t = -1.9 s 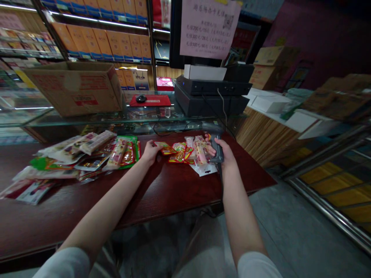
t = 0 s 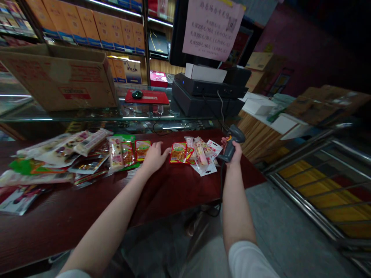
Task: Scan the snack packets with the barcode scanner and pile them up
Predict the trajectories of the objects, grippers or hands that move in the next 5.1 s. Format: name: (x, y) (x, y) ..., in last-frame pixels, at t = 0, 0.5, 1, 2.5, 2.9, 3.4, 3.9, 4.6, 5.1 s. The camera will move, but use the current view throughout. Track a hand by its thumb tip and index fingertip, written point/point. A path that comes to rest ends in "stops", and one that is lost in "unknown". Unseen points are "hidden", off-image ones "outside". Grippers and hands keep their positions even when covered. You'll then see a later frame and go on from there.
dark gray barcode scanner: (231, 143) (219, 147) (218, 146) (218, 145) (229, 147) (228, 148) (223, 149) (188, 152) (166, 155)
small red and yellow snack packet: (178, 153) (179, 151) (162, 140) (149, 152) (147, 148) (138, 150) (142, 156) stops
small red and yellow snack packet: hidden (177, 151) (177, 151) (177, 151) (177, 151) (177, 151) (183, 151) (136, 137) (134, 141)
left hand: (169, 150)/(165, 146) (178, 161)/(172, 155) (163, 147)/(160, 145) (128, 143)/(125, 138) (157, 155)/(156, 151) (143, 155)/(140, 152) (179, 156)/(181, 143) (139, 144)/(133, 138) (136, 148)/(131, 141)
right hand: (232, 141)/(228, 139) (217, 144)/(213, 143) (218, 143)/(214, 142) (214, 143)/(208, 138) (228, 145)/(224, 142) (229, 145)/(224, 142) (223, 147)/(217, 144) (185, 153)/(182, 149) (161, 154)/(161, 150)

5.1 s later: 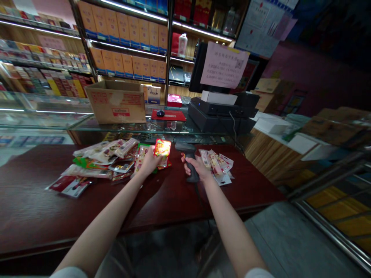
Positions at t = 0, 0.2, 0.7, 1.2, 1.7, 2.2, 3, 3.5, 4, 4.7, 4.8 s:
dark gray barcode scanner: (189, 160) (204, 154) (238, 157) (236, 160) (195, 159) (213, 157) (238, 163) (199, 161) (212, 159) (239, 161) (239, 161)
small red and yellow snack packet: (162, 148) (160, 151) (163, 162) stops
small red and yellow snack packet: (204, 168) (204, 168) (204, 168) (204, 168) (204, 168) (204, 168) (204, 168) (204, 168) (204, 168) (199, 163) (199, 162)
pink wrapped nougat bar: (205, 156) (205, 156) (205, 156) (197, 149) (171, 144) (164, 150) (171, 154) stops
pink wrapped nougat bar: (216, 164) (216, 164) (216, 164) (216, 164) (216, 164) (216, 164) (202, 156) (176, 146) (163, 149) (160, 150) (160, 150)
left hand: (162, 155)/(158, 149) (158, 157)/(158, 150) (201, 160)/(196, 156) (196, 160)/(194, 151) (166, 155)/(167, 146) (163, 159)/(161, 153) (198, 167)/(195, 159) (168, 157)/(168, 151) (162, 154)/(156, 152) (199, 169)/(193, 163) (197, 168)/(192, 162)
right hand: (186, 158)/(184, 156) (201, 153)/(197, 149) (237, 157)/(231, 154) (236, 157)/(229, 154) (192, 162)/(188, 160) (209, 155)/(205, 154) (237, 161)/(231, 158) (196, 164)/(193, 161) (209, 158)/(204, 154) (238, 160)/(232, 156) (238, 160)/(231, 157)

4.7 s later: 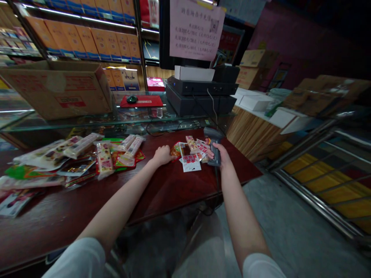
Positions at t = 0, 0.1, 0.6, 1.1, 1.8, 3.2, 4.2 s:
dark gray barcode scanner: (215, 144) (215, 145) (189, 147) (166, 151) (217, 137) (181, 147) (212, 142)
small red and yellow snack packet: (176, 151) (175, 150) (147, 137) (142, 140) (119, 142) (118, 147) (118, 147)
pink wrapped nougat bar: (192, 144) (192, 144) (192, 144) (192, 144) (192, 144) (136, 138) (130, 143)
left hand: (176, 157)/(170, 152) (174, 157)/(170, 151) (148, 145)/(145, 137) (146, 150)/(138, 139) (123, 145)/(115, 138) (137, 145)/(142, 139) (133, 150)/(130, 139)
right hand: (213, 144)/(208, 140) (213, 144)/(207, 141) (186, 149)/(182, 146) (164, 153)/(160, 151) (214, 136)/(211, 133) (177, 147)/(174, 143) (209, 138)/(205, 138)

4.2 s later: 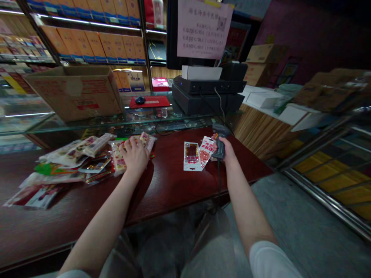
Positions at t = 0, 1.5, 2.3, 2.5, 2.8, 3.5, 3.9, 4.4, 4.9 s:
dark gray barcode scanner: (220, 140) (187, 146) (215, 142) (210, 141) (207, 143) (199, 140) (192, 146) (192, 149) (207, 143)
white and red dried snack pouch: (192, 155) (154, 145) (135, 144) (130, 149) stops
white and red dried snack pouch: (206, 151) (206, 151) (206, 151) (206, 151) (186, 154) (164, 142) (150, 138) (147, 138) (122, 142)
left hand: (144, 148)/(141, 138) (155, 150)/(155, 145) (137, 143)/(134, 133) (181, 161)/(176, 150) (181, 162)/(178, 157) (161, 149)/(163, 150) (152, 140)/(154, 133) (147, 140)/(150, 135) (117, 145)/(116, 137)
right hand: (218, 136)/(213, 136) (182, 143)/(179, 142) (213, 139)/(210, 139) (207, 139)/(205, 139) (204, 140)/(202, 140) (196, 136)/(194, 135) (190, 146)/(184, 147) (189, 150)/(185, 149) (203, 139)/(202, 138)

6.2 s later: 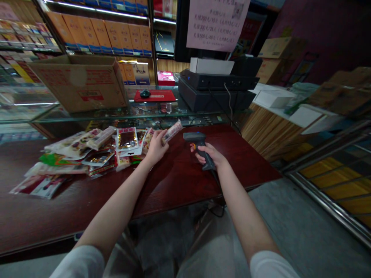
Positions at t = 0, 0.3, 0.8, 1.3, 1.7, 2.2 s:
dark gray barcode scanner: (200, 146) (202, 145) (202, 144) (149, 147) (104, 145) (106, 148)
pink wrapped nougat bar: (172, 131) (171, 132) (129, 133) (127, 135) (128, 134) (148, 126)
left hand: (166, 143)/(167, 130) (166, 142)/(168, 131) (137, 135)/(128, 131) unknown
right hand: (198, 148)/(193, 146) (200, 146)/(194, 144) (201, 143)/(194, 142) (146, 151)/(149, 141) (132, 136)/(138, 128) (152, 135)/(156, 125)

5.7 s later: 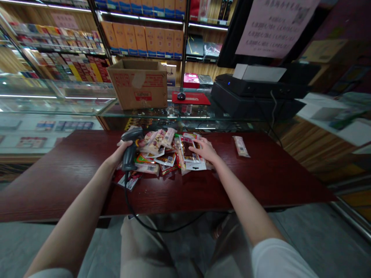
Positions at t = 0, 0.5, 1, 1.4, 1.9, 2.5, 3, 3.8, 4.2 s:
dark gray barcode scanner: (130, 146) (136, 142) (194, 143) (200, 151) (214, 160) (212, 161) (200, 150) (195, 148) (207, 155)
pink wrapped nougat bar: (194, 145) (194, 145) (219, 158) (243, 140) (239, 141) (239, 141) (257, 152) (263, 154) (263, 154)
pink wrapped nougat bar: (222, 156) (222, 156) (222, 156) (222, 156) (222, 156) (222, 156) (222, 156) (246, 146) (243, 146)
left hand: (133, 142)/(138, 146) (146, 139)/(143, 138) (204, 137)/(203, 145) (206, 142)/(208, 151) (222, 154)/(218, 164) (219, 152)/(217, 162) (204, 139)/(209, 150) (199, 136)/(205, 148) (211, 147)/(214, 157)
right hand: (188, 148)/(191, 141) (207, 156)/(212, 149) (213, 155)/(214, 151) (242, 139)/(246, 135) (238, 140)/(239, 132) (238, 141)/(240, 134) (260, 149)/(261, 145) (238, 146)/(232, 142) (234, 149)/(230, 143)

